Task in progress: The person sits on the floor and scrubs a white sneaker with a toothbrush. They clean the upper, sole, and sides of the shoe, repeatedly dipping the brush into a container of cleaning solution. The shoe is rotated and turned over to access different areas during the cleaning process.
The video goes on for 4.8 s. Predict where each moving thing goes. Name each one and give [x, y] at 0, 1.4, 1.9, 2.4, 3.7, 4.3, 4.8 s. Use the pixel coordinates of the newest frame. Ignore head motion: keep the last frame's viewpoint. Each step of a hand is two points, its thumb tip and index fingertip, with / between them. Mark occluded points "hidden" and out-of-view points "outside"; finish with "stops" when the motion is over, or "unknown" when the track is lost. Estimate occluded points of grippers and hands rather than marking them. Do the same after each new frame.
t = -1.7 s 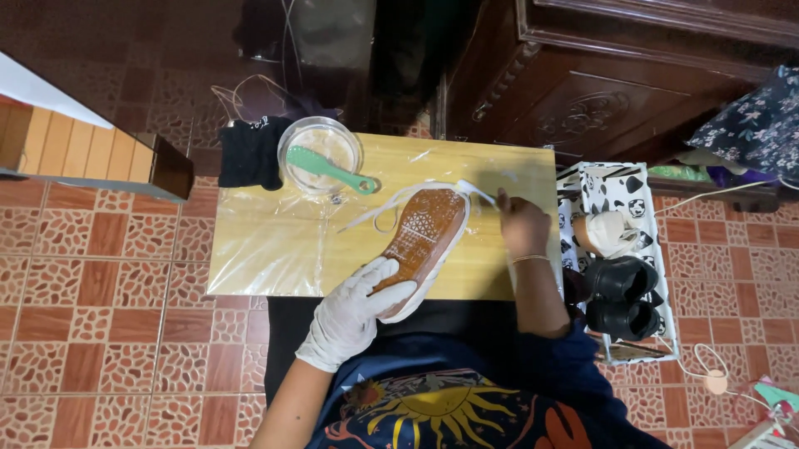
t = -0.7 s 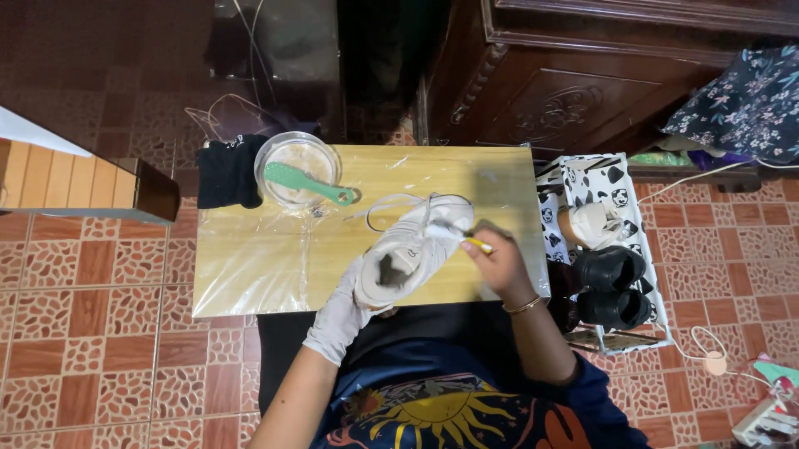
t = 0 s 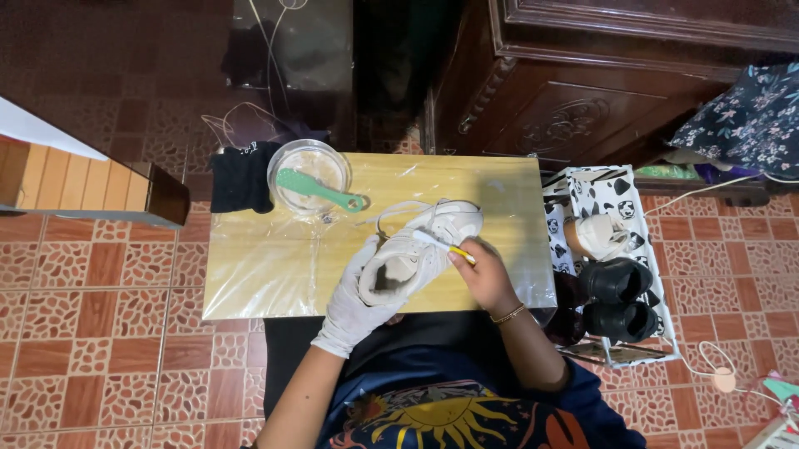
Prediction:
white sneaker with brown sole: [419, 253] [407, 225] [403, 224] [400, 222] [406, 227] [416, 249] [411, 240]
yellow and white toothbrush: [452, 248] [391, 288] [422, 263] [453, 239] [400, 284] [458, 235] [350, 167]
left hand: [410, 300]/[383, 245] [362, 239]/[359, 236] [372, 234]/[362, 236] [369, 234]/[358, 236] [371, 240]/[360, 236] [354, 243]/[364, 241] [353, 244]/[364, 243]
right hand: [448, 252]/[457, 259] [407, 289]/[414, 276] [432, 273]/[441, 267] [458, 252]/[465, 249] [412, 290]/[420, 284] [458, 248]/[466, 247] [380, 174]/[371, 160]

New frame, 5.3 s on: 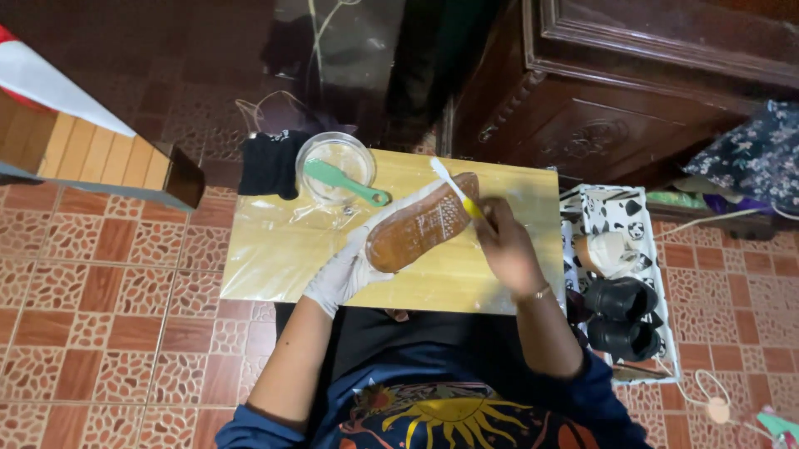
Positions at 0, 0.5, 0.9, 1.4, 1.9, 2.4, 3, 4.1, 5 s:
yellow and white toothbrush: [459, 192] [451, 239] [433, 253] [465, 224] [485, 214] [469, 208] [441, 239] [441, 259] [414, 287]
left hand: [362, 225]/[386, 227] [358, 229]/[384, 229] [354, 230]/[380, 231] [356, 229]/[383, 229] [359, 234]/[382, 236] [361, 241]/[380, 240] [357, 247]/[372, 250] [361, 237]/[384, 241] [360, 238]/[381, 241]
right hand: [472, 222]/[472, 203] [463, 266]/[454, 248] [447, 280]/[436, 264] [468, 250]/[461, 235] [486, 237]/[480, 219] [476, 232]/[470, 215] [455, 258]/[447, 251] [448, 283]/[447, 280] [434, 304]/[423, 291]

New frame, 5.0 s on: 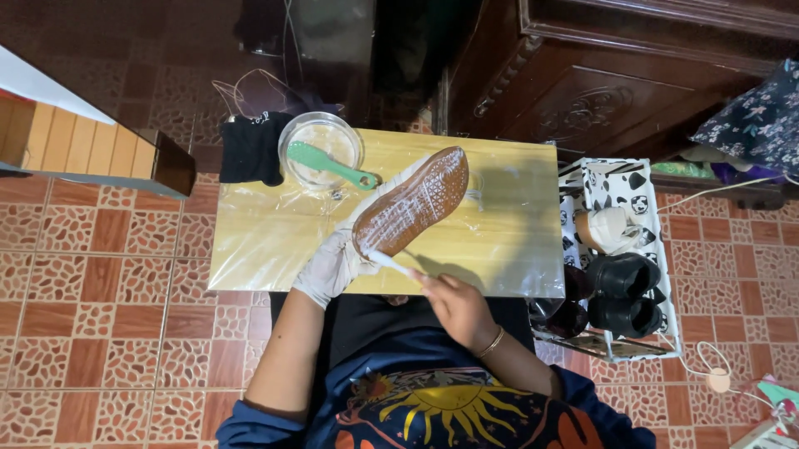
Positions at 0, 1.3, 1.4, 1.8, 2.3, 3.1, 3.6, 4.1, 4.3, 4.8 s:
white sneaker with brown sole: [408, 205] [406, 214] [402, 203] [402, 211] [404, 222] [409, 227] [410, 226] [410, 223] [409, 227] [411, 231]
yellow and white toothbrush: [404, 271] [451, 246] [429, 257] [434, 263] [463, 241] [459, 227] [479, 207] [464, 221] [470, 212] [479, 214]
left hand: [350, 222]/[372, 225] [345, 228]/[369, 227] [343, 228]/[364, 228] [342, 231]/[364, 229] [342, 243]/[366, 254] [381, 269]/[372, 216] stops
right hand: [426, 287]/[414, 274] [455, 264]/[452, 260] [447, 278]/[445, 273] [451, 280]/[447, 265] [472, 260]/[466, 239] [471, 256]/[466, 245] [482, 235]/[476, 212] [472, 246]/[467, 234] [476, 238]/[471, 221] [486, 236]/[479, 210]

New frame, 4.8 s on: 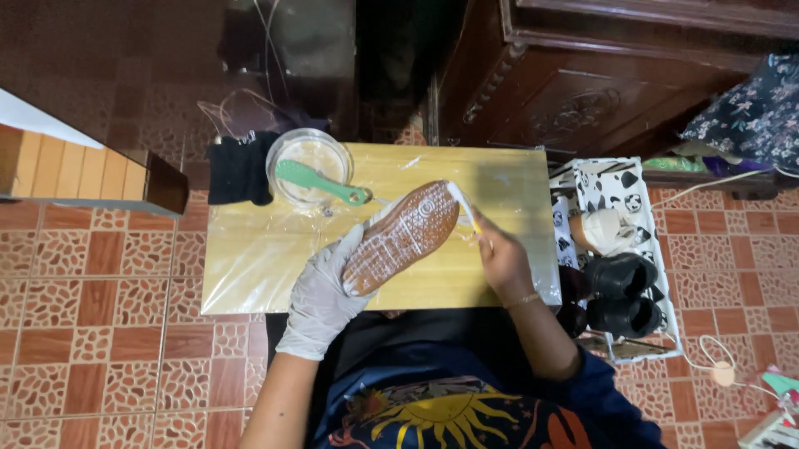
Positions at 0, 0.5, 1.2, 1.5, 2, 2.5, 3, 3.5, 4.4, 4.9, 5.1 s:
yellow and white toothbrush: [471, 215] [449, 244] [444, 255] [468, 231] [445, 259] [449, 257] [416, 270] [394, 265] [418, 225] [458, 199] [456, 210]
right hand: [478, 236]/[470, 211] [468, 265]/[464, 255] [458, 278]/[453, 266] [479, 260]/[474, 240] [464, 283]/[459, 271] [464, 280]/[462, 269] [434, 289]/[426, 277] [422, 282]/[410, 262] [433, 243]/[425, 231] [467, 227]/[457, 209] [471, 233]/[459, 205]

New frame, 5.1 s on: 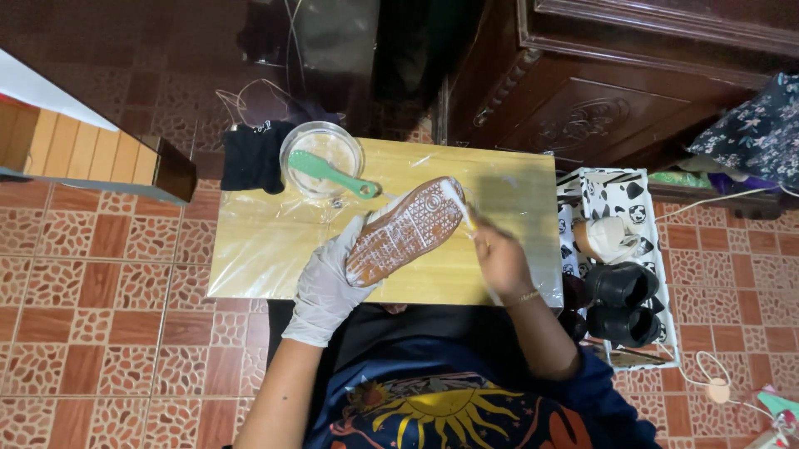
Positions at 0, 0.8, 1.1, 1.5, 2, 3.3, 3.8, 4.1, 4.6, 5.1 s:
white sneaker with brown sole: [404, 232] [402, 227] [403, 230] [416, 217] [419, 219] [418, 219] [416, 223] [426, 242] [432, 238] [426, 222]
yellow and white toothbrush: [464, 213] [436, 276] [463, 249] [438, 245] [465, 223] [394, 290] [501, 228] [511, 251] [507, 214] [478, 218]
left hand: [378, 276]/[363, 217] [383, 273]/[355, 218] [385, 287]/[353, 221] [399, 269]/[385, 217] [396, 270]/[386, 222] [399, 263]/[389, 225] [412, 281]/[385, 222] [399, 255]/[374, 229] [385, 233]/[385, 234] [384, 225]/[380, 217]
right hand: [478, 236]/[467, 208] [455, 298]/[450, 282] [472, 273]/[464, 247] [455, 269]/[449, 260] [480, 253]/[470, 229] [426, 305]/[418, 294] [510, 252]/[506, 228] [507, 271]/[512, 247] [509, 248]/[507, 237] [486, 251]/[475, 221]

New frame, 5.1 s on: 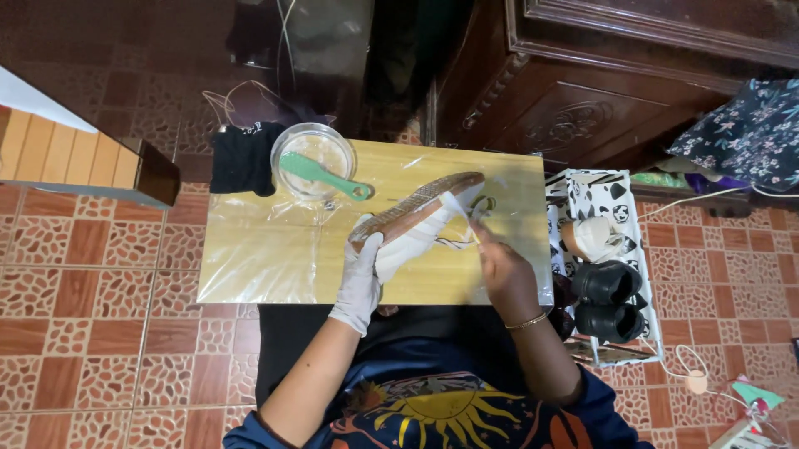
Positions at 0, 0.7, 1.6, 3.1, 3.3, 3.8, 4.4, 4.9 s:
yellow and white toothbrush: [468, 221] [483, 220] [439, 235] [354, 151] [400, 177] [455, 236] [433, 243] [438, 237]
left hand: [375, 227]/[371, 219] [381, 237]/[371, 223] [397, 270]/[372, 221] [394, 266]/[373, 215] [394, 269]/[372, 216] [395, 269]/[372, 220] [391, 262]/[372, 224] [388, 261]/[373, 224]
right hand: [477, 253]/[466, 224] [492, 247]/[487, 216] [453, 233]/[452, 237] [380, 166]/[368, 151] [422, 198]/[417, 180] [456, 249]/[456, 242] [445, 257]/[448, 242] [452, 256]/[452, 239]

